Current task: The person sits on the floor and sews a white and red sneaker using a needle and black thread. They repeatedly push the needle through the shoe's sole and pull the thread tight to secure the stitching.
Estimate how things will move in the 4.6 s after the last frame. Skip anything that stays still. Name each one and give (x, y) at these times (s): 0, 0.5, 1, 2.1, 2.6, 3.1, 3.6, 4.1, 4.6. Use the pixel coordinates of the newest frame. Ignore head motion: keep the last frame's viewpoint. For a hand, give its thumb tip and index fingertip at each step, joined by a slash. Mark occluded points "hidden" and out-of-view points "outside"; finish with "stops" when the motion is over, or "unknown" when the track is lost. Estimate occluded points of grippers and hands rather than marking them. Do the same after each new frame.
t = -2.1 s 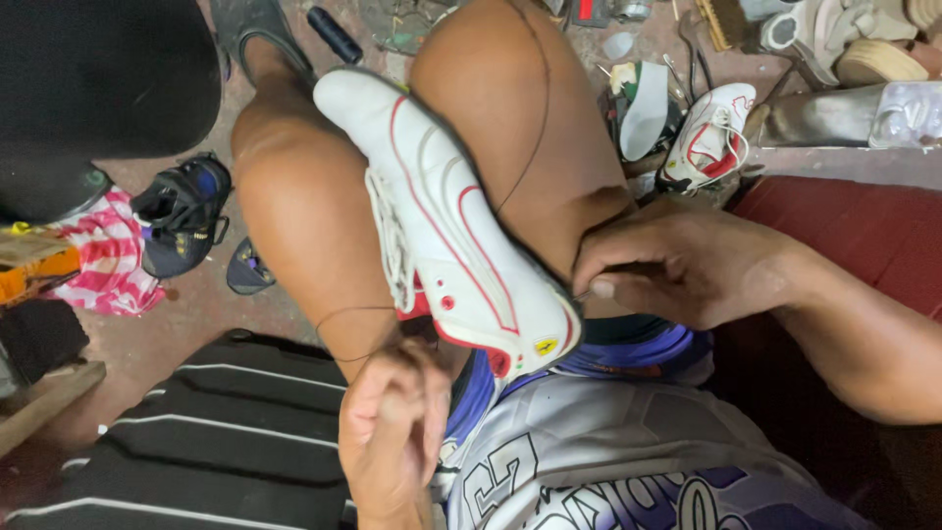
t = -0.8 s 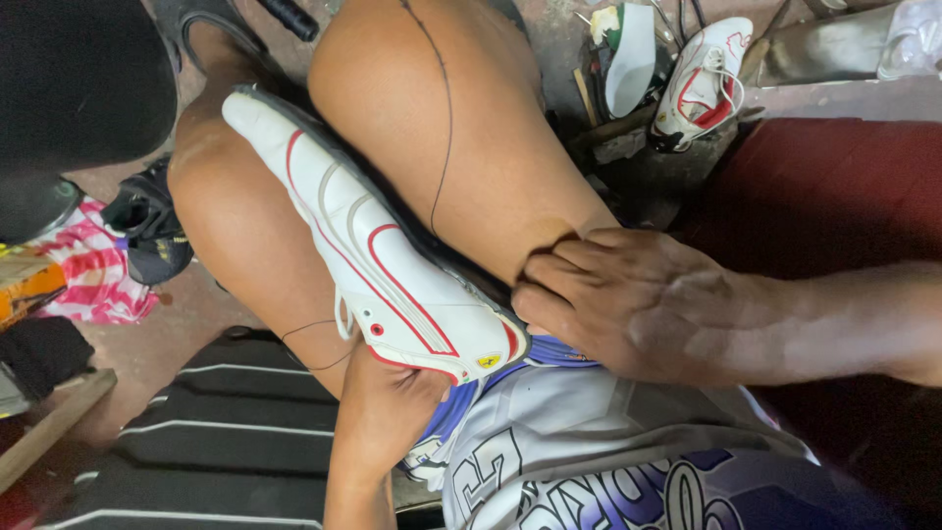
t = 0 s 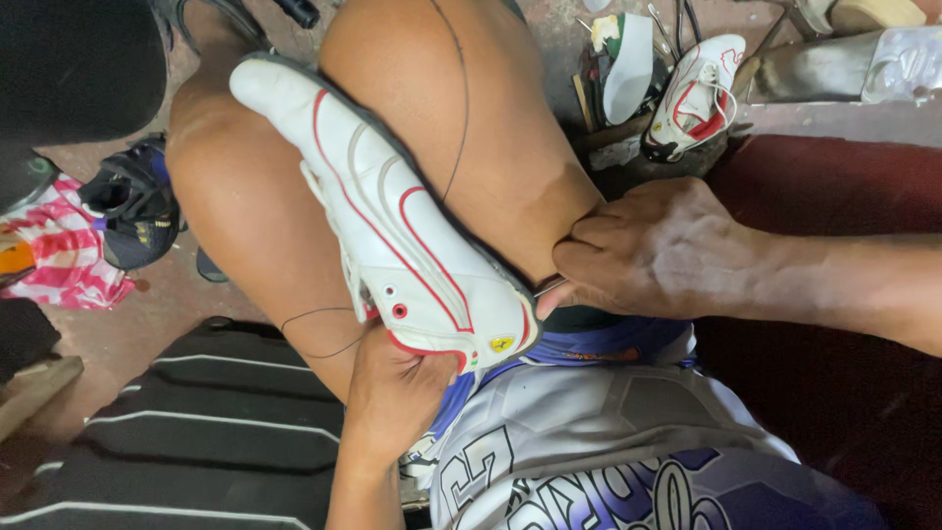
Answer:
white and red sneaker: (387, 221) (391, 226) (385, 220) (386, 227) (397, 212) (383, 241) (371, 233) (378, 222) (377, 225)
stitching awl needle: (549, 284) hidden hidden hidden hidden (558, 349) (619, 317) hidden hidden
black thread: (465, 118) (472, 115) (469, 108) (457, 124) (469, 115) (487, 124) (474, 155) (539, 252) (556, 151)
left hand: (448, 345)/(458, 350) (449, 349)/(465, 326) (446, 345)/(460, 328) (430, 381)/(410, 372) (550, 310)/(549, 299) (423, 367)/(393, 328) (501, 358)/(486, 288) (558, 362)/(491, 242) (549, 355)/(460, 230)
right hand: (552, 311)/(604, 264) (567, 308)/(555, 296) (562, 326)/(560, 284) (589, 279)/(635, 247) (576, 335)/(586, 285) (530, 331)/(504, 310) (601, 371)/(599, 373) (569, 251)/(582, 230) (598, 286)/(553, 235)

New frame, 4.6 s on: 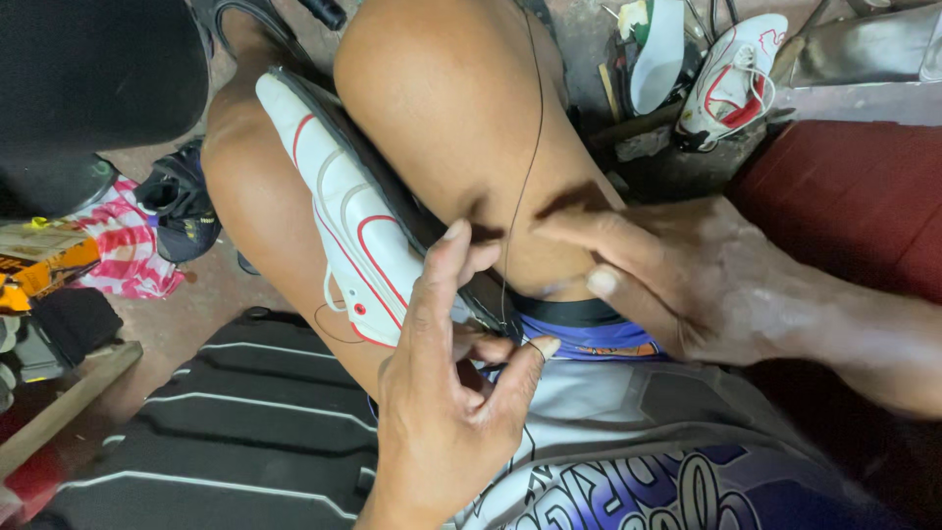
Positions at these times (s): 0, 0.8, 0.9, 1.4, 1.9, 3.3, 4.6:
white and red sneaker: (368, 228) (381, 236) (390, 220) (393, 229) (407, 222) (396, 232) (386, 243)
stitching awl needle: hidden (572, 294) (561, 296) (571, 282) (575, 277) (639, 201) hidden
black thread: (534, 147) (521, 139) (527, 126) (516, 126) (541, 134) (554, 129) (458, 129)
left hand: (539, 350)/(442, 230) (393, 346)/(388, 335) (439, 336)/(434, 325) (450, 331)/(423, 370) (329, 360)/(319, 379) (466, 345)/(482, 332) (420, 397)/(401, 297)
right hand: (591, 280)/(541, 230) (556, 355)/(511, 256) (538, 371)/(498, 256) (518, 363)/(500, 257) (519, 356)/(507, 251) (615, 224)/(612, 255) (650, 212)/(615, 193)

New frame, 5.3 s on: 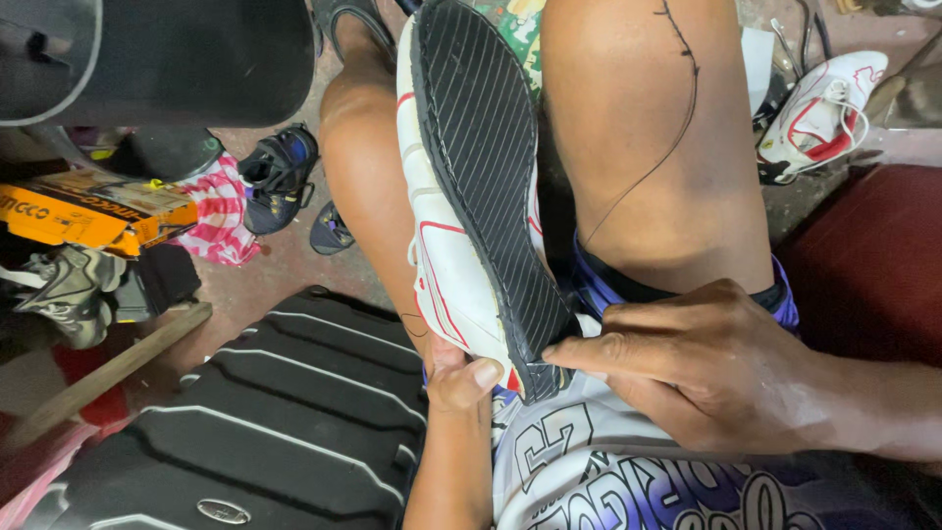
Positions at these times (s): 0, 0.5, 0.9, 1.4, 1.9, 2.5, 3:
white and red sneaker: (478, 213) (470, 210) (473, 193) (466, 191) (467, 180) (472, 187) (503, 181)
stitching awl needle: (542, 362) (576, 304) (580, 283) hidden hidden (624, 260) (649, 249)
left hand: (488, 372)/(471, 279) (577, 359)/(549, 348) (597, 327)/(562, 307) (583, 319)/(559, 296) (585, 311)/(560, 290) (586, 325)/(559, 304) (378, 344)/(354, 335)
right hand: (614, 377)/(560, 348) (626, 311)/(582, 288) (625, 290)/(588, 273) (596, 285)/(584, 275) (588, 282)/(604, 274) (598, 272)/(596, 272) (629, 279)/(629, 273)

